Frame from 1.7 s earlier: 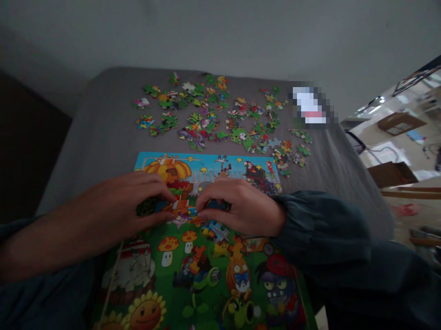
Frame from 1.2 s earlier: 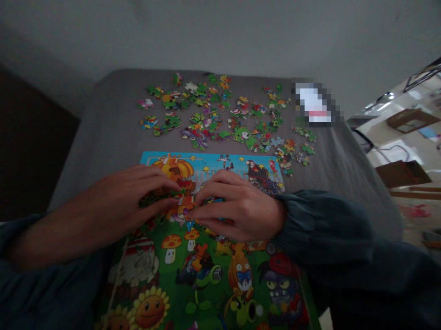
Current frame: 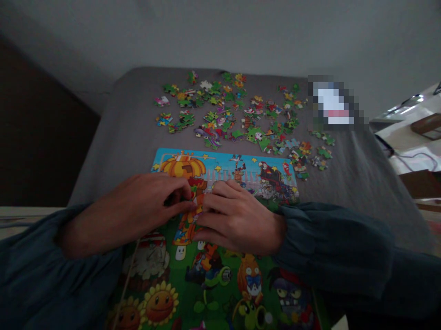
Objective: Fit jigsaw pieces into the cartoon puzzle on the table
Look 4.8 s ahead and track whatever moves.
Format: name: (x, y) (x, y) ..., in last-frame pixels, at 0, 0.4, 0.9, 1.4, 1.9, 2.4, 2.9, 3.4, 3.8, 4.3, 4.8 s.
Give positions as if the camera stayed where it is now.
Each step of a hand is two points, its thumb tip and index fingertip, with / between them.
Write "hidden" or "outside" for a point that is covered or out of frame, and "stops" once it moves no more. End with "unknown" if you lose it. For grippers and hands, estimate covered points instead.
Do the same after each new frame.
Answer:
blue and orange jigsaw piece: (181, 237) (181, 237) (181, 237) (178, 229) stops
red-orange and dark jigsaw piece: (209, 256) (209, 256) (209, 256) (209, 256) (209, 256) (209, 256) (206, 256) (204, 236) (201, 226) (203, 235) (226, 280)
left hand: (195, 203)/(184, 206) (194, 204)/(183, 205) (194, 203)/(182, 206) (191, 204)/(182, 206) (190, 203)/(184, 206) (193, 205)/(188, 201) (189, 210)/(187, 204) (188, 211)/(187, 206) (189, 210)/(187, 208) (187, 208)/(187, 206) (190, 213)/(186, 204)
right hand: (189, 241)/(200, 225) (196, 224)/(203, 226) (194, 223)/(198, 221) (191, 245)/(181, 226) (200, 234)/(185, 223) (225, 197)/(219, 197) (213, 262)/(203, 244) (205, 246)/(206, 228) (201, 235)/(206, 216) (204, 234)/(195, 227) (229, 272)/(220, 277)

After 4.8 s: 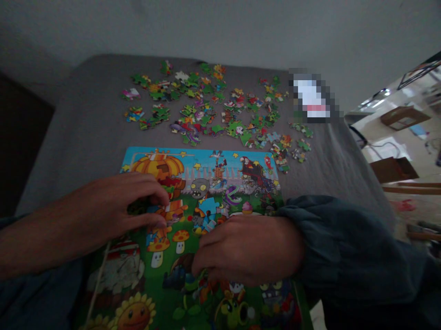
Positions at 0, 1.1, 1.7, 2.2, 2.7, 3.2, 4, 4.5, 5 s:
grey-blue jigsaw piece: (210, 225) (210, 225) (199, 235) (198, 234) (202, 233) (208, 221) (208, 222) (202, 223) (205, 225)
left hand: (168, 217)/(165, 207) (158, 218)/(159, 207) (162, 216)/(162, 208) (165, 215)/(163, 209) (164, 216)/(162, 209) (165, 216)/(163, 209) (162, 218)/(161, 208) (158, 216)/(156, 205) (161, 218)/(159, 206)
right hand: (209, 276)/(200, 281) (209, 231)/(197, 216) (200, 255)/(194, 228) (194, 256)/(193, 227) (200, 264)/(202, 226) (204, 242)/(211, 214) (203, 209)/(208, 214) (205, 209)/(207, 212) (192, 241)/(192, 220)

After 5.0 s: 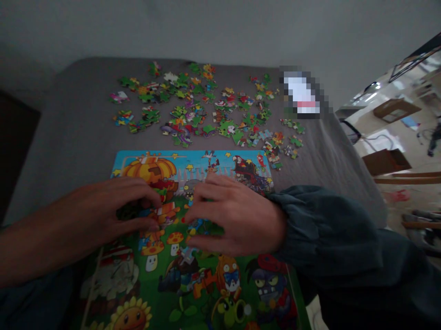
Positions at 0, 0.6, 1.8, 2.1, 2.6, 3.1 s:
right hand: (185, 243)/(185, 222) (191, 228)/(188, 222) (189, 239)/(192, 200) (190, 251)/(194, 205) (195, 233)/(197, 217) (190, 232)/(188, 215)

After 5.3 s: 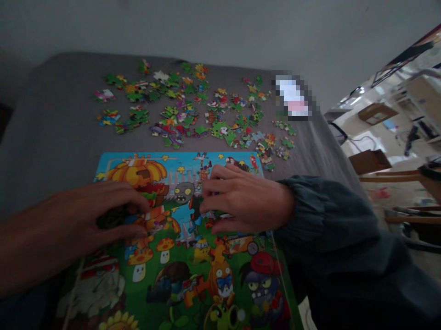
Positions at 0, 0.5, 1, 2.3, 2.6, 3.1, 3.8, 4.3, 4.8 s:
yellow-orange jigsaw piece: (219, 249) (219, 249) (219, 249) (219, 249) (219, 249) (219, 249) (219, 249) (219, 254) (188, 251)
right hand: (210, 231)/(201, 214) (209, 237)/(200, 206) (203, 230)/(202, 224) (188, 248)/(175, 234) (193, 250)/(187, 233) (186, 254)/(187, 254) (207, 250)/(202, 244) (222, 269)/(209, 256) (191, 248)/(171, 263)

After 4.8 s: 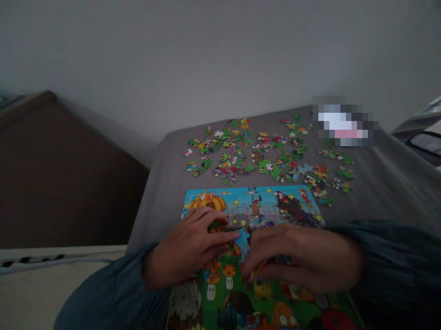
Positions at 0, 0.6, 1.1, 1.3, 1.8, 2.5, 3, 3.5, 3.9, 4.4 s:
light blue jigsaw piece: (242, 239) hidden hidden hidden hidden (253, 238) stops
yellow-orange jigsaw piece: (255, 273) (240, 253) (245, 257) (246, 260) (245, 266) (235, 238) (235, 243) (236, 244) (230, 267) (224, 266)
left hand: (226, 245)/(239, 238) (229, 247)/(236, 251) (222, 247)/(224, 233) (223, 250)/(223, 236) (223, 252)/(223, 241) (224, 245)/(222, 240) (225, 250)/(224, 244) stops
right hand: (257, 271)/(241, 281) (242, 265)/(235, 261) (246, 268)/(237, 260) (247, 270)/(239, 262) (242, 274)/(243, 274) (238, 233)/(232, 237) (243, 239)/(234, 239) (238, 261)/(231, 235) (231, 297)/(232, 258) (228, 298)/(229, 255)

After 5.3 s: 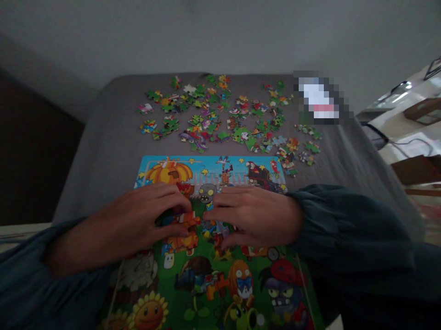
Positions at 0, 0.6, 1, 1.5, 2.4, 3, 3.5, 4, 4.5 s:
red-orange and dark jigsaw piece: (216, 284) (216, 284) (210, 291) (209, 288) (198, 223) (196, 231) (192, 234) stops
left hand: (193, 230)/(188, 218) (186, 224)/(185, 214) (186, 225)/(186, 214) (186, 227)/(185, 215) (188, 228)/(185, 218) (188, 227)/(186, 217) (187, 227)/(187, 217) (189, 235)/(182, 218) (189, 238)/(181, 221)
right hand: (218, 249)/(204, 221) (222, 305)/(196, 271) (216, 289)/(209, 284) (213, 282)/(201, 291) (207, 227)/(190, 229) (202, 241)/(188, 237) (202, 240)/(188, 242) (221, 261)/(208, 224) (220, 261)/(206, 226)

